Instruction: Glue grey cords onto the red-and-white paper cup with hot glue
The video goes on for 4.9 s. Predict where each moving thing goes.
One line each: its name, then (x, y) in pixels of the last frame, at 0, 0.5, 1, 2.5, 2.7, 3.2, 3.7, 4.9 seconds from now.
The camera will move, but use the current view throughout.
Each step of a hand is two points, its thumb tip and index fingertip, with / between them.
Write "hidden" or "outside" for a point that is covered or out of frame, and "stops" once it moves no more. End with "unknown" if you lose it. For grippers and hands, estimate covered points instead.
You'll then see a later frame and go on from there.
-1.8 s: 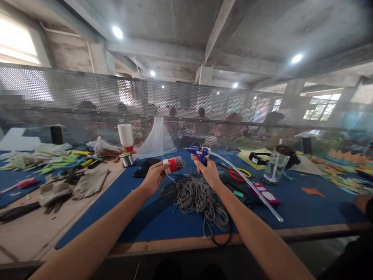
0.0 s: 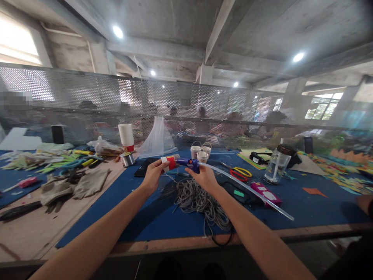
blue hot glue gun: (192, 164) (191, 165) (191, 165) (191, 165) (191, 165) (191, 165) (191, 165) (199, 156)
right hand: (186, 169)/(191, 166) (186, 169)/(191, 166) (187, 169)/(191, 167) (186, 170)/(191, 167) (186, 171)/(191, 168) (187, 171)/(191, 168) (187, 171)/(191, 168) (197, 161)/(196, 163)

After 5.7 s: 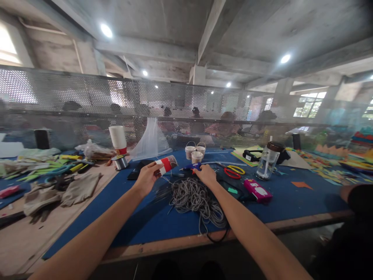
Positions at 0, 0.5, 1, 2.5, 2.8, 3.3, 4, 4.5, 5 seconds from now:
red-and-white paper cup: (167, 164) (170, 166) (172, 167) (174, 164) (175, 165) (176, 166) (178, 168) stops
left hand: (164, 164)/(164, 163) (168, 166)/(168, 163) (170, 168)/(171, 165) (174, 165)/(174, 161) (174, 166)/(175, 162) (176, 166)/(177, 163) (177, 170)/(180, 165) stops
right hand: (194, 169)/(199, 170) (189, 163)/(188, 162) (185, 167)/(184, 167) (186, 165)/(184, 162) stops

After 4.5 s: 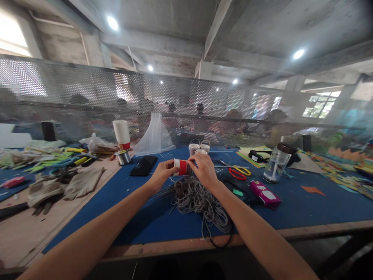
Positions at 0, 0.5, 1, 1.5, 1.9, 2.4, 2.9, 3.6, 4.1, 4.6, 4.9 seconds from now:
red-and-white paper cup: (182, 167) (182, 167) (182, 167) (182, 168) (182, 168) (183, 170) (182, 164) (178, 166) (178, 163) stops
left hand: (181, 170)/(184, 164) (181, 170)/(184, 164) (181, 170)/(185, 165) (181, 171)/(185, 165) (181, 171)/(185, 165) (182, 174)/(187, 168) (180, 169)/(183, 162) (174, 159)/(180, 160) (174, 160)/(179, 158) stops
right hand: (189, 162)/(189, 162) (189, 162)/(189, 162) (189, 162)/(190, 163) (189, 163)/(190, 163) (189, 163)/(189, 163) (189, 166)/(189, 166) (194, 156)/(191, 158) (186, 164)/(187, 156) (187, 164)/(189, 162) (189, 163)/(188, 164) (197, 157)/(197, 159)

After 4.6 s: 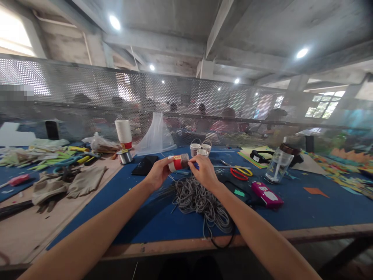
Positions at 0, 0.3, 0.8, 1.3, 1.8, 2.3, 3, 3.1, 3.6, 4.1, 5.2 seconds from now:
red-and-white paper cup: (178, 163) (178, 162) (178, 161) (177, 161) (173, 161) stops
blue hot glue gun: hidden (197, 168) (201, 169) (202, 164) (200, 153) (199, 148) (197, 154) (196, 155) (196, 157) stops
right hand: (190, 163)/(189, 164) (198, 157)/(198, 159) (202, 169)/(209, 173) (202, 164)/(206, 171) (201, 157)/(200, 159) (199, 156)/(200, 152) (192, 159)/(193, 161) (191, 160)/(193, 162) (189, 161)/(193, 161) stops

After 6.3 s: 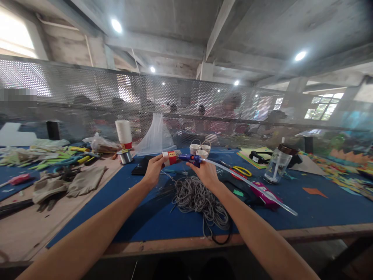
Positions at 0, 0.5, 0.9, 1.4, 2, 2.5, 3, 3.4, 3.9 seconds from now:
blue hot glue gun: (193, 159) (193, 160) (192, 160) (192, 161) (191, 162) (191, 162) (191, 162) (193, 159) (201, 152)
right hand: (188, 163)/(193, 159) (188, 163)/(193, 160) (189, 163)/(193, 161) (188, 164)/(193, 161) (187, 165)/(193, 163) (187, 166)/(192, 163) (187, 166)/(192, 164) (188, 163)/(193, 161) (199, 158)/(197, 161)

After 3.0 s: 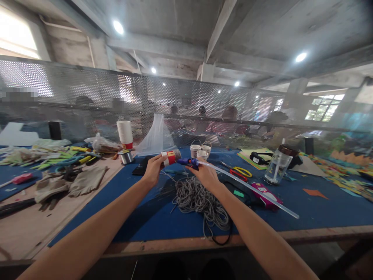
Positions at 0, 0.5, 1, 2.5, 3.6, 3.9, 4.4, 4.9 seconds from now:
red-and-white paper cup: (171, 157) (171, 159) (170, 160) (178, 162) (183, 167) stops
blue hot glue gun: (191, 163) (194, 159) (202, 153) hidden hidden hidden hidden hidden
left hand: (169, 156)/(170, 155) (170, 156)/(171, 156) (167, 156)/(169, 156) (179, 162)/(179, 158) (184, 170)/(186, 165) stops
right hand: (187, 167)/(193, 164) (188, 163)/(193, 161) (199, 159)/(198, 162) (189, 166)/(189, 164) (193, 159)/(193, 160) stops

